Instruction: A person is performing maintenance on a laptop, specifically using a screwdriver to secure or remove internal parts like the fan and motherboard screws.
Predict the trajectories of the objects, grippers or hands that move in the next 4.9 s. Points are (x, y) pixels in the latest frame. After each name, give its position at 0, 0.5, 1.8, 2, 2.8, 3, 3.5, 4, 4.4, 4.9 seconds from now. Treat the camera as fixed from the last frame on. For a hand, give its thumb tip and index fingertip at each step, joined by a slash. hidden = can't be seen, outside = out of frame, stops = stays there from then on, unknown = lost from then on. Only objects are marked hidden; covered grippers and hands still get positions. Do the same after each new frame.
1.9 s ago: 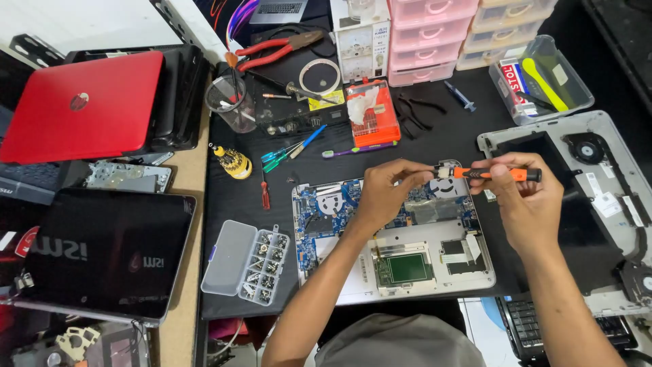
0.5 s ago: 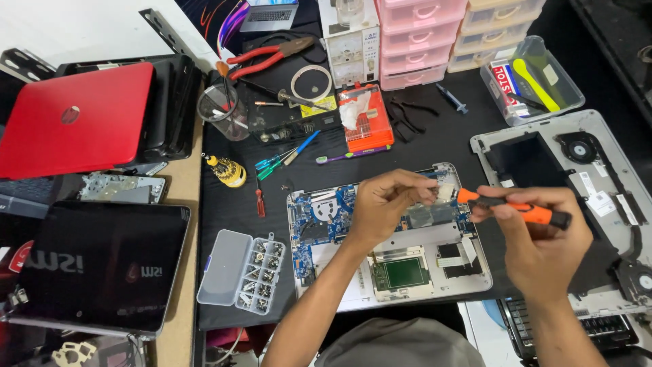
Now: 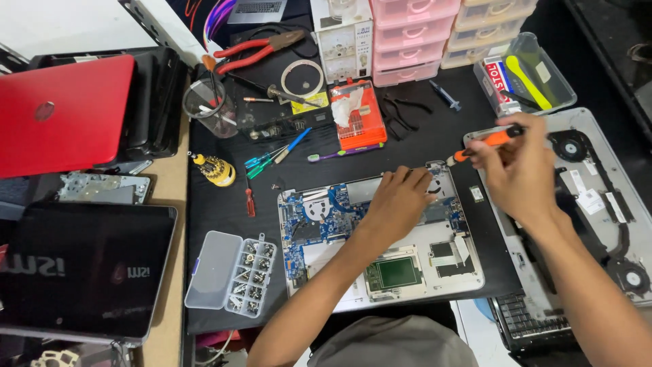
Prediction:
orange and black screwdriver: (483, 145) (462, 146) (436, 143) (441, 145) (436, 158) stops
left hand: (432, 197)/(428, 180) (433, 195)/(430, 175) (431, 194)/(430, 177) (431, 194)/(429, 176) (423, 197)/(429, 178) (428, 196)/(428, 180) (425, 199)/(430, 180) (423, 197)/(429, 181) (422, 201)/(428, 181) (415, 201)/(429, 178)
right hand: (475, 146)/(498, 124) (455, 148)/(471, 128) (428, 152)/(426, 128) (432, 157)/(435, 144) (452, 148)/(437, 146) (445, 141)/(449, 151) (448, 140)/(455, 153) (449, 149)/(448, 150) (438, 148)/(452, 150) (439, 151)/(456, 154)

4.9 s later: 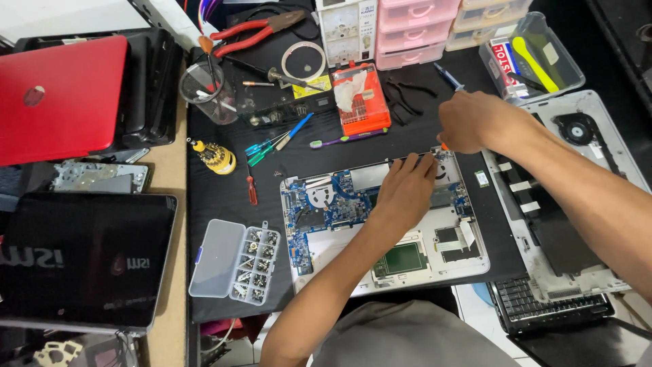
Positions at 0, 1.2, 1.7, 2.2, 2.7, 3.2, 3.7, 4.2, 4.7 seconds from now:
orange and black screwdriver: (444, 146) hidden hidden (444, 150) (444, 146) (499, 131) (532, 191) (519, 196) (484, 224)
left hand: (420, 188)/(433, 165) (421, 187)/(433, 165) (420, 185)/(433, 164) (421, 183)/(433, 166) (418, 185)/(433, 166) (407, 177)/(437, 154) (418, 161)/(428, 156) (419, 157)/(427, 156) (438, 226)/(447, 202)
right hand: (445, 137)/(461, 140) (450, 135)/(452, 139) (453, 131)/(456, 136) (446, 145)/(459, 149) (446, 142)/(467, 145) (490, 133)/(504, 143) (524, 194)/(528, 202) (514, 201)/(508, 199) (472, 235)/(469, 213)

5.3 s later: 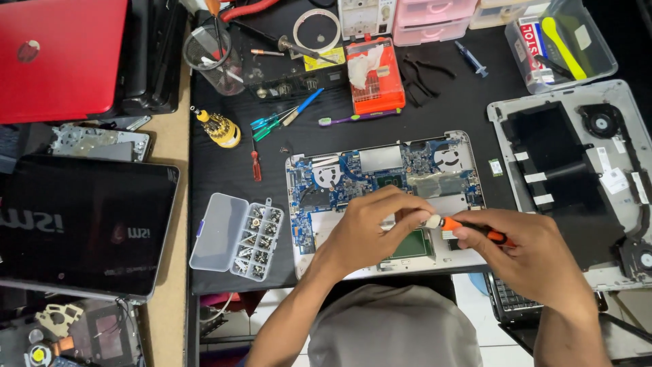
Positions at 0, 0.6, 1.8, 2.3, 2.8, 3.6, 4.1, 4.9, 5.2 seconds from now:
orange and black screwdriver: (469, 228) (455, 238) (483, 191) (443, 154) (430, 153) (411, 160) (409, 161) stops
left hand: (424, 215)/(430, 211) (391, 216)/(402, 215) (384, 200)/(391, 187) (419, 213)/(408, 177) stops
right hand: (459, 237)/(450, 221) (443, 246)/(441, 225) (474, 201)/(476, 178) (440, 161)/(449, 138) (426, 158)/(430, 145) (421, 158)/(419, 152) (422, 164)/(417, 160) (423, 163)/(417, 163) (427, 158)/(427, 163)

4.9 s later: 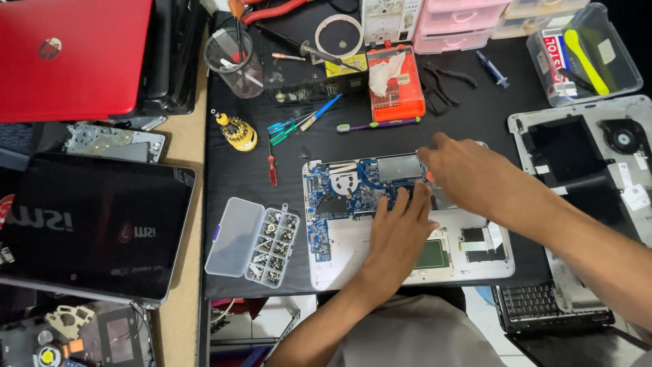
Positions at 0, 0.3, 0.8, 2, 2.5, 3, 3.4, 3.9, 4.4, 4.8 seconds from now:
orange and black screwdriver: (430, 174) (432, 176) (432, 173) (434, 173) (432, 176) (433, 176) (452, 159) (504, 174) (480, 231) (438, 240)
left hand: (441, 221)/(429, 191) (443, 221)/(429, 191) (443, 222)/(430, 191) (442, 222)/(429, 192) (442, 226)/(430, 192) (441, 227)/(427, 195) (432, 226)/(422, 193) (436, 210)/(425, 178) (432, 241)/(431, 215) (392, 247)/(391, 234)
right hand: (448, 175)/(441, 173) (452, 169)/(451, 174) (441, 172)/(441, 167) (446, 169)/(446, 160) (440, 170)/(441, 162) (446, 171)/(441, 162) (472, 154)/(450, 158) (496, 174)/(497, 164) (491, 223)/(479, 229) (438, 251)/(444, 233)

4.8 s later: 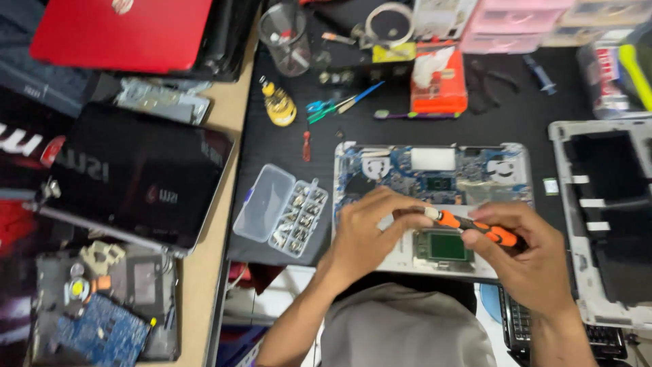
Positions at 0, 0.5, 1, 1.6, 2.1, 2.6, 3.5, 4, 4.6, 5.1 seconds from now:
orange and black screwdriver: (469, 225) (420, 225) (340, 258) (310, 249) (304, 240) (353, 224) (458, 239) (487, 282) (484, 287) (494, 284)
left hand: (428, 220)/(428, 209) (263, 238)/(268, 236) (299, 284)/(292, 232) (296, 295)/(299, 236) (300, 296)/(303, 234) (312, 265)/(299, 231) (373, 233)/(371, 229) (398, 244)/(412, 243) (407, 264)/(424, 258) (427, 254)/(440, 252)
right hand: (468, 236)/(476, 219) (415, 225)/(415, 220) (337, 257)/(330, 248) (311, 255)/(302, 240) (309, 247)/(295, 229) (353, 225)/(350, 222) (462, 241)/(453, 227) (483, 280)/(482, 264) (484, 289)/(483, 276) (486, 284)/(489, 275)

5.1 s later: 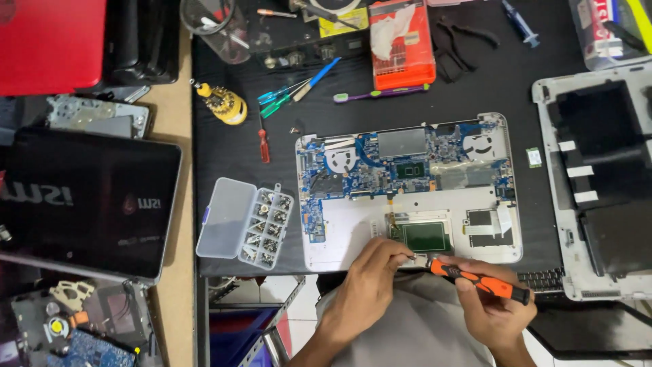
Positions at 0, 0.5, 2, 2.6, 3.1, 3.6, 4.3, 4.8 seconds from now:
orange and black screwdriver: (471, 278) (469, 227) (407, 184) (557, 175) (601, 191) (599, 165) (555, 149) (552, 141)
left hand: (397, 256)/(410, 253) (401, 214)/(405, 213) (380, 194)/(376, 193) (526, 339)/(525, 249) outside/(555, 285) (501, 213)/(504, 170) (513, 204)/(504, 165) (532, 162)/(528, 130)
right hand: (462, 280)/(465, 269) (457, 229)/(457, 218) (410, 181)/(401, 180) (559, 173)/(549, 173) (602, 190)/(593, 185) (575, 164)/(591, 161) (528, 156)/(544, 150) (525, 159)/(537, 156)

